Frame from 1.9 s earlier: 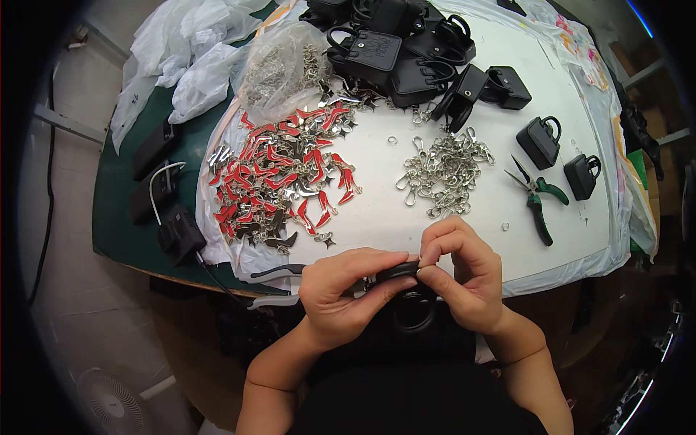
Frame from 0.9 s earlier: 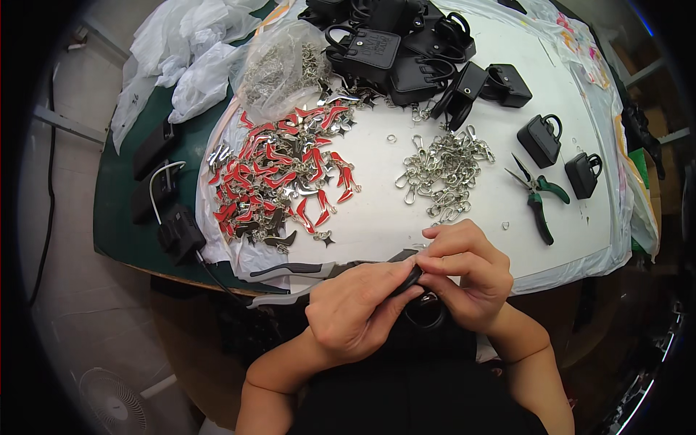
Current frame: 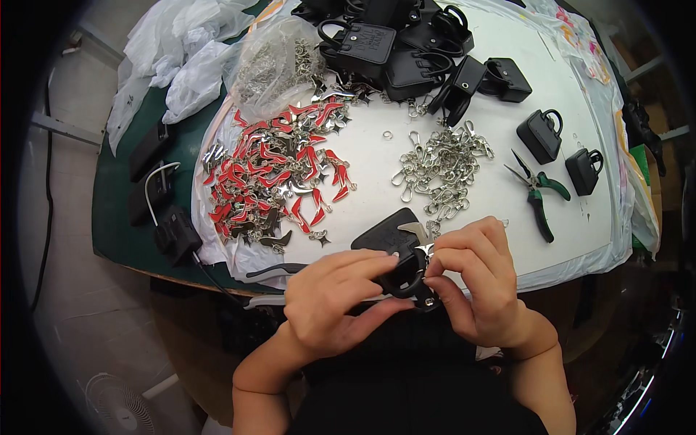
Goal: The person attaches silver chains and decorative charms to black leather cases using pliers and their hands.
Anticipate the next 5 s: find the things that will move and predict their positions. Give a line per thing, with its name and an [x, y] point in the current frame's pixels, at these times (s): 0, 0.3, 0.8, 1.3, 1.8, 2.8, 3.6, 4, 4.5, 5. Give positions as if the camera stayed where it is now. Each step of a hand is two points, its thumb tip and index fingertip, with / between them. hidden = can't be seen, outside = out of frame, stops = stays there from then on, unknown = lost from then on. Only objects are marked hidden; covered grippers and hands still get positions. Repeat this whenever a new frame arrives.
gray-handled combination pliers: [283, 283] [322, 279] [345, 306] [405, 268] [406, 254] [396, 255] [343, 302] [336, 309] [344, 299] [329, 285]
black mini leather bag with shoe charm: [396, 250] [413, 259] [408, 273] [401, 247] [407, 302] [411, 304] [407, 269] [400, 276] [404, 272] [402, 268]
left hand: [397, 298]/[380, 285] [315, 305]/[296, 286] [335, 328]/[305, 308] [400, 315]/[394, 282] [395, 298]/[393, 271] [404, 296]/[396, 273] [303, 329]/[301, 305] [288, 334]/[292, 308] [303, 317]/[295, 294] [318, 302]/[289, 266]
right hand: [431, 278]/[436, 266] [446, 288]/[452, 279] [433, 310]/[437, 297] [414, 287]/[426, 282] [413, 288]/[410, 263] [412, 281]/[423, 279] [429, 309]/[438, 297] [425, 317]/[434, 306] [436, 320]/[443, 296] [547, 214]/[556, 181]

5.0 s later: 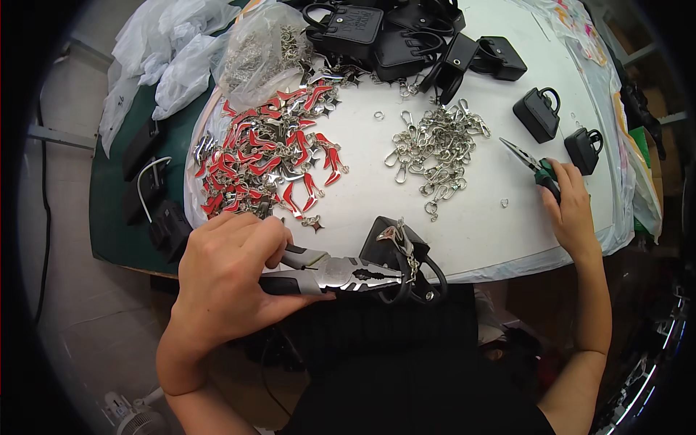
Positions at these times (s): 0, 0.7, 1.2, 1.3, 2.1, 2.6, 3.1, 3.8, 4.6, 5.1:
gray-handled combination pliers: [321, 273] [310, 289] [305, 285] [304, 284] [324, 248] stops
green-handled needle-nose pliers: [543, 174] [490, 284] [488, 280] [488, 278] [517, 260] [533, 179] stops
black mini leather bag with shoe charm: [396, 252] [383, 264] [375, 254] [375, 253] [407, 256] [422, 289] [412, 313] [261, 331] hidden hidden
black mini leather bag: [452, 64] [452, 64] [452, 64] [452, 64] [452, 64] [452, 64] [452, 64] [452, 64] [452, 64] [437, 84]
left hand: [311, 291]/[279, 256] [296, 304]/[283, 258] [294, 295]/[269, 246] [291, 292]/[267, 240] [403, 296]/[392, 215] [437, 330]/[415, 200] [423, 357]/[374, 202] [283, 364]/[272, 287] [349, 191]/[343, 149] [435, 73]/[414, 74]
right hand: [546, 193]/[554, 158] [485, 315]/[497, 251] [482, 321]/[494, 257] [482, 318]/[494, 256] [510, 301]/[517, 242] [508, 211]/[513, 165] [428, 279]/[418, 254] [459, 185]/[441, 172] [418, 137]/[415, 137] [502, 116]/[489, 102]

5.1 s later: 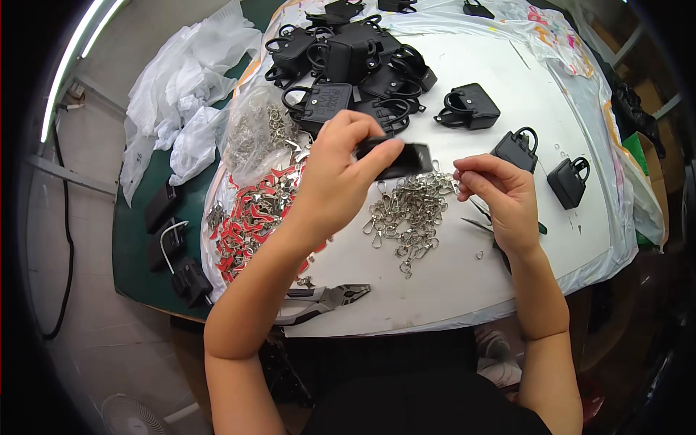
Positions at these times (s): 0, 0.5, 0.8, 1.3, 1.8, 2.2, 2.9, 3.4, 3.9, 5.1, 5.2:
black mini leather bag: [398, 159] [336, 268] [336, 259] stops
silver swivel clasp: hidden hidden [373, 218] [372, 205] [365, 211] [351, 188] [390, 204] [406, 222] hidden hidden hidden
left hand: [395, 149]/[378, 151] [335, 262]/[320, 249] [369, 214]/[368, 205] [369, 208]/[366, 198] [362, 198]/[363, 185] [354, 193]/[356, 179] [381, 204]/[384, 196] [399, 229]/[405, 220] [342, 213]/[348, 204] [341, 199]/[345, 187] [338, 203]/[342, 189]
right hand: [463, 177]/[452, 165] [439, 210]/[432, 202] [439, 213]/[432, 204] [427, 219]/[419, 212] [421, 217]/[413, 213] [419, 217]/[413, 211] [416, 224]/[411, 215] [419, 222]/[413, 215] [397, 199]/[396, 193] [345, 199]/[346, 190] [347, 201]/[348, 192]

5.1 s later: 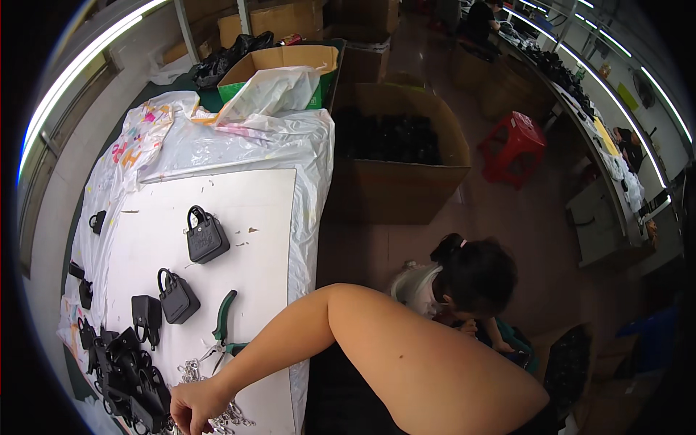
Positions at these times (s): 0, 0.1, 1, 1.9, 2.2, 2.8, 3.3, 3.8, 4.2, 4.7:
silver swivel clasp: hidden hidden hidden outside outside outside [206, 427] outside stops
right hand: outside/[193, 433] outside/[194, 433] outside [222, 431]/[216, 431] outside/[221, 434] outside [206, 425]/[204, 421] outside outside outside

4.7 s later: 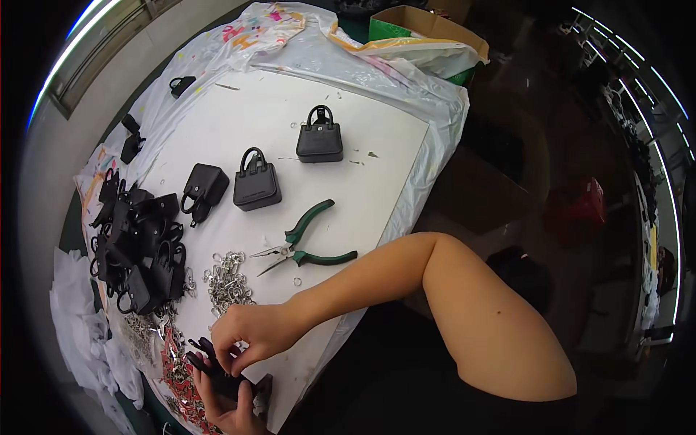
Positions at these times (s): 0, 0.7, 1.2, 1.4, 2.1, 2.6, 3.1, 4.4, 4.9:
gray-handled combination pliers: [229, 430] [229, 430] [229, 430] [229, 430] [242, 411] [222, 421] outside [226, 427] [226, 428]
green-handled needle-nose pliers: [296, 248] [296, 248] [296, 248] [296, 248] [296, 248] [296, 248] [296, 248] [248, 372] [256, 366]
black mini leather bag: [226, 383] [229, 377] [227, 355] [229, 360] [233, 362] [234, 394] [251, 408] [242, 393] [231, 398]
left hand: [238, 384]/[199, 362] [258, 380]/[216, 363] [258, 364]/[227, 361] [252, 370]/[234, 365] [267, 413]/[250, 416] outside/[225, 432] outside outside/[214, 425] outside/[205, 423]
right hand: [239, 375]/[233, 368] [248, 370]/[239, 364] [244, 345]/[234, 337] [241, 344]/[228, 344] [246, 345]/[237, 346] [254, 388]/[238, 386] [274, 403]/[263, 404] [293, 359]/[231, 341] [300, 370]/[250, 343]

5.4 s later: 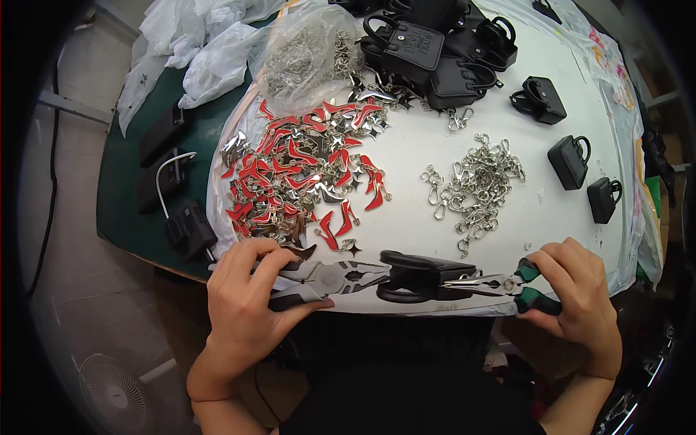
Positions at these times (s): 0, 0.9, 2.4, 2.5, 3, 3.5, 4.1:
gray-handled combination pliers: [313, 282] hidden [364, 286] stops
green-handled needle-nose pliers: [521, 286] [569, 214] [568, 204] stops
black mini leather bag: [426, 277] [424, 267] [416, 246] stops
small silver jump ring: [527, 247] [527, 247] [417, 198] [404, 200] [396, 206] [396, 198] [407, 178]
left hand: [314, 302]/[289, 262] [385, 266]/[416, 231] [378, 187]/[385, 166] [378, 192]/[386, 165] [378, 195]/[388, 139] [375, 193]/[381, 132] [384, 209]/[400, 152]
right hand: [516, 315]/[535, 257] [565, 226]/[582, 198] [427, 191]/[426, 183] [415, 197]/[411, 187] [405, 203]/[401, 193] [403, 193]/[400, 189] [412, 175]/[406, 169]

